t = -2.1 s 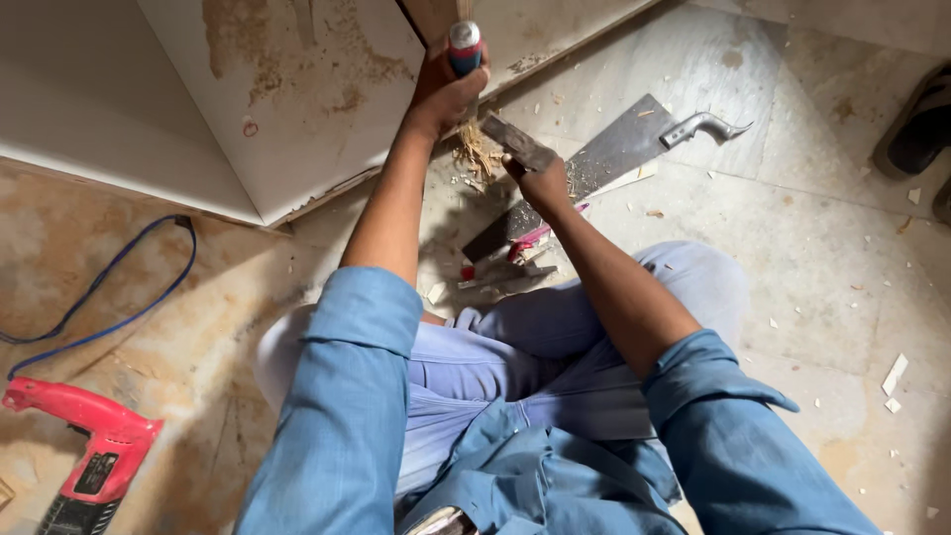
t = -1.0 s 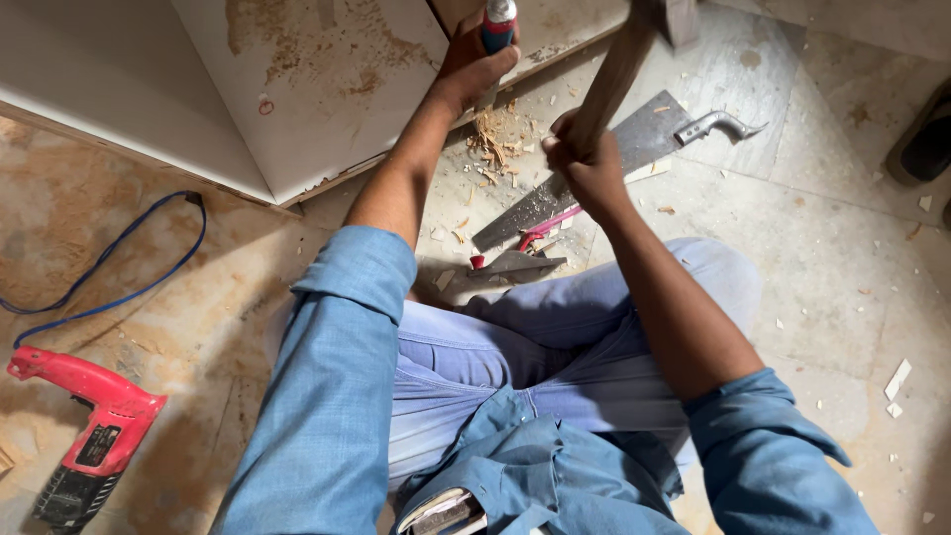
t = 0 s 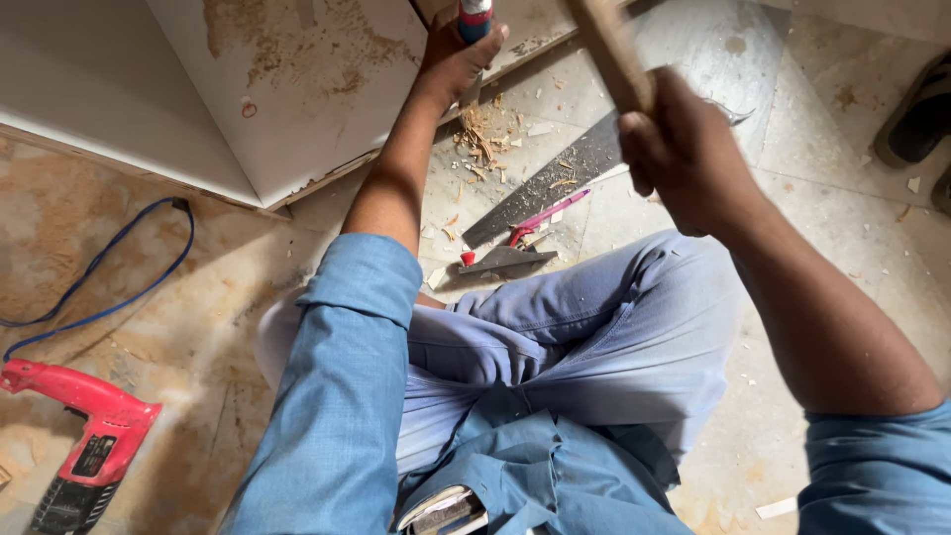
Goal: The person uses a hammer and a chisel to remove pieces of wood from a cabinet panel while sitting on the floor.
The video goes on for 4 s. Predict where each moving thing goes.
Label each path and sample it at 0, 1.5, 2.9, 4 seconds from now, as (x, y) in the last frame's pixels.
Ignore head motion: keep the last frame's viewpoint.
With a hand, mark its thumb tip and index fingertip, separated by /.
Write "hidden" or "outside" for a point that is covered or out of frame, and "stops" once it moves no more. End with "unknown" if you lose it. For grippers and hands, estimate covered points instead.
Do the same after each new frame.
wooden-handled hammer: (609, 52) (573, 60) (742, 46) (675, 36)
right hand: (625, 108)/(632, 110) (612, 128)/(627, 140) (695, 93)/(680, 109) (667, 107)/(668, 110)

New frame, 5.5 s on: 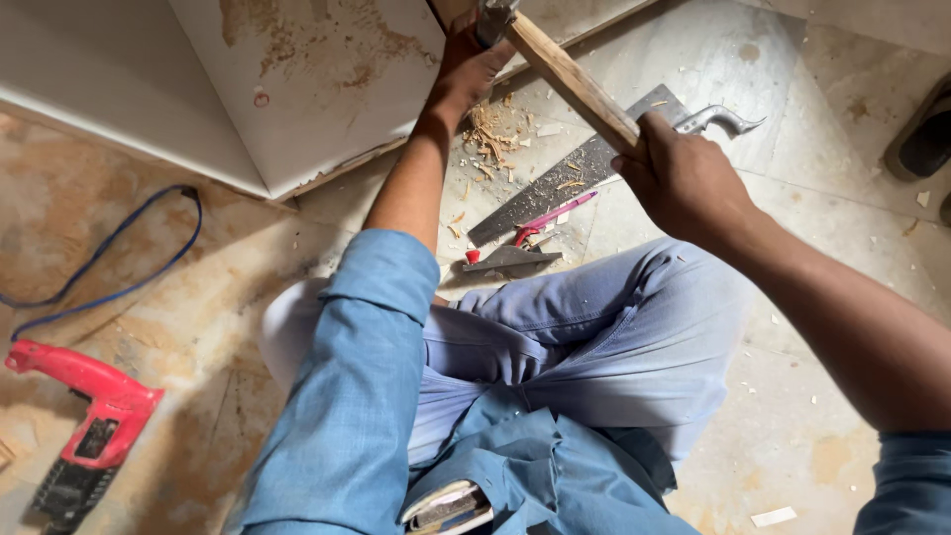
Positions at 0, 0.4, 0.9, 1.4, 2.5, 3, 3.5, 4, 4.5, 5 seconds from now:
wooden-handled hammer: (568, 79) (866, 56) (870, 61) (758, 17) (632, 69) (604, 140) (608, 141) (600, 141) (656, 103) (574, 118)
chisel with red and blue handle: (487, 36) (487, 35) (479, 38) (482, 34) (486, 55) (508, 85) (472, 59) (492, 78) (485, 74) (476, 78)
left hand: (516, 41)/(498, 24) (520, 37)/(499, 28) (515, 38)/(498, 28) (515, 33)/(496, 22) (520, 61)/(502, 59) (535, 90)/(521, 60) (510, 66)/(487, 43) (523, 85)/(504, 48) (520, 80)/(503, 59) (505, 78)/(482, 47)
right hand: (617, 154)/(643, 147) (764, 83)/(721, 80) (770, 73)/(763, 45) (716, 94)/(711, 85) (619, 149)/(621, 148) (592, 180)/(596, 190) (592, 181)/(596, 191) (596, 184)/(594, 181) (636, 190)/(640, 165) (619, 174)/(636, 168)

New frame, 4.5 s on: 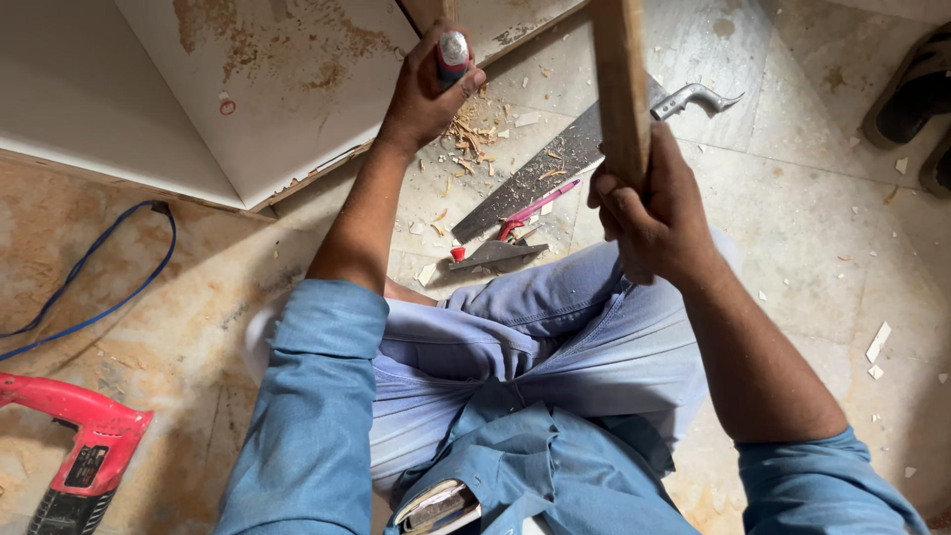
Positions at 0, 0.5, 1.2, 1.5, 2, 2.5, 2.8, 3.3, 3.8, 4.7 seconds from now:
wooden-handled hammer: (624, 89) (545, 109) (595, 64) (524, 88) (507, 102) (511, 94) (560, 109) (561, 137) (570, 140) (567, 151)
chisel with red and blue handle: (452, 70) (444, 75) (439, 73) (435, 77) (436, 81) (435, 75) (429, 71) (435, 91) (510, 159) (428, 43)
left hand: (488, 74)/(469, 53) (473, 72)/(447, 42) (467, 71)/(448, 60) (462, 69)/(441, 41) (462, 67)/(445, 37) (460, 71)/(443, 48) (454, 70)/(444, 59) (472, 95)/(455, 89) (519, 168)/(516, 159) (452, 51)/(445, 30)
right hand: (611, 179)/(613, 153) (594, 162)/(611, 155) (608, 144)/(612, 141) (568, 140)/(591, 134) (563, 156)/(584, 147) (560, 152)/(581, 147) (552, 154)/(553, 161) (551, 164)/(552, 173) stops

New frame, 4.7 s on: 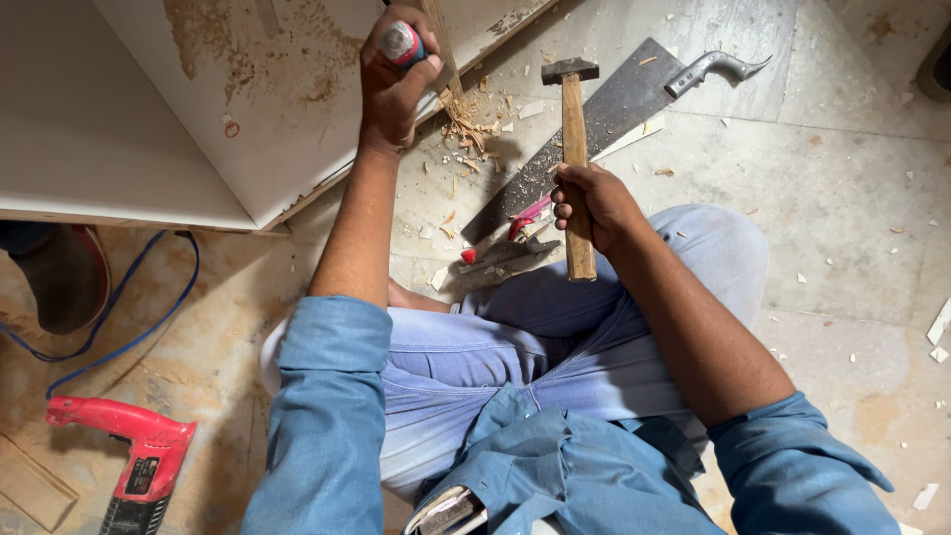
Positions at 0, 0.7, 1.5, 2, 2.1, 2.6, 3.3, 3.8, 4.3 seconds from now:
wooden-handled hammer: (575, 149) (569, 149) (650, 76) (729, 60) (515, 51) (727, 56) (521, 22) (503, 14) outside
chisel with red and blue handle: (412, 59) (416, 52) (448, 40) (431, 40) (425, 34) (414, 32) (415, 26) (420, 21) (429, 18)
left hand: (437, 64)/(427, 44) (439, 59)/(433, 42) (485, 37)/(466, 29) (462, 30)/(446, 26) (454, 27)/(440, 25) (445, 20)/(430, 19) (445, 17)/(432, 19) (449, 9)/(431, 5) (456, 8)/outside
right hand: (565, 164)/(563, 175) (561, 168)/(564, 175) (574, 131)/(593, 116) (686, 39)/(626, 86) (597, 97)/(602, 112) (609, 100)/(618, 81) (571, 80)/(594, 64) (573, 78)/(581, 61) (594, 66)/(609, 41)

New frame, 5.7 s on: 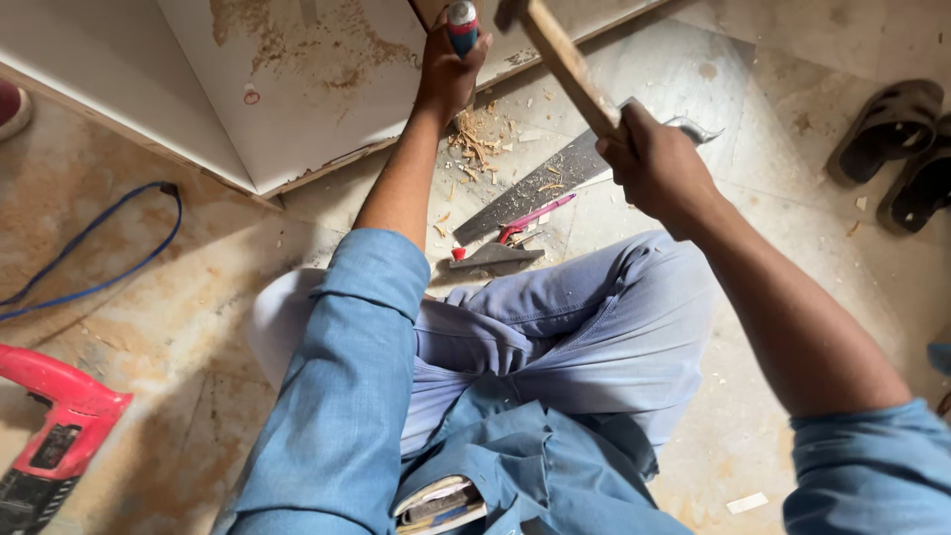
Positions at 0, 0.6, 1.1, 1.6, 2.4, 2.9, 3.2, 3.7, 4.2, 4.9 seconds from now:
wooden-handled hammer: (568, 70) (600, 59) (558, 61) (542, 67) (574, 83) (601, 156) (593, 147) (584, 155) (577, 155) (573, 158)
chisel with red and blue handle: (464, 42) (465, 40) (467, 41) (460, 48) (459, 52) (462, 65) (472, 56) (472, 58) (473, 69) (441, 63)
left hand: (492, 36)/(477, 28) (490, 37)/(477, 30) (492, 38)/(476, 30) (490, 45)/(476, 42) (491, 51)/(475, 40) (499, 73)/(481, 48) (512, 62)/(486, 53) (508, 64)/(483, 53) (515, 75)/(488, 62) (462, 63)/(456, 52)
right hand: (602, 132)/(622, 143) (615, 110)/(633, 120) (596, 127)/(619, 132) (590, 110)/(609, 118) (599, 149)/(607, 154) (587, 182)/(587, 191) (583, 180)/(581, 191) (576, 187)/(574, 197) (571, 191)/(570, 196) (567, 193)/(566, 197)

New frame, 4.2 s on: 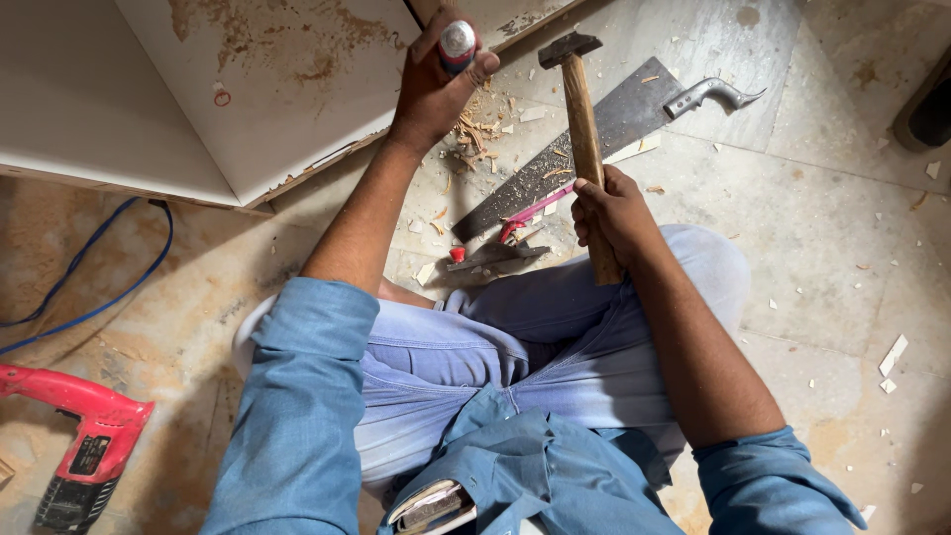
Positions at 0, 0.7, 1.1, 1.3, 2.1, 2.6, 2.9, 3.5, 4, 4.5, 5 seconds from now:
wooden-handled hammer: (585, 138) (581, 141) (579, 143) (581, 146) (577, 146) (576, 148) (572, 141) (482, 213) (508, 185) (522, 182) (525, 175)
chisel with red and blue handle: (455, 58) (417, 55) (411, 58) (409, 47) (433, 71) (420, 82) (430, 97) (436, 144) (431, 138) (444, 123) (446, 117)
left hand: (502, 60)/(472, 46) (442, 52)/(433, 41) (436, 59)/(427, 41) (430, 55)/(422, 28) (454, 82)/(448, 63) (452, 92)/(436, 81) (480, 98)/(454, 102) (464, 143)/(454, 138) (459, 143)/(449, 140) (460, 148)/(454, 138) (462, 145)/(458, 133)
right hand: (580, 180)/(579, 184) (576, 182)/(576, 185) (573, 183)/(574, 187) (574, 183)/(576, 187) (573, 185)/(573, 188) (570, 185)/(571, 187) (570, 182)/(575, 187) (556, 218)/(565, 202) (552, 216)/(564, 206) (559, 209)/(583, 200) (555, 227)/(584, 213)

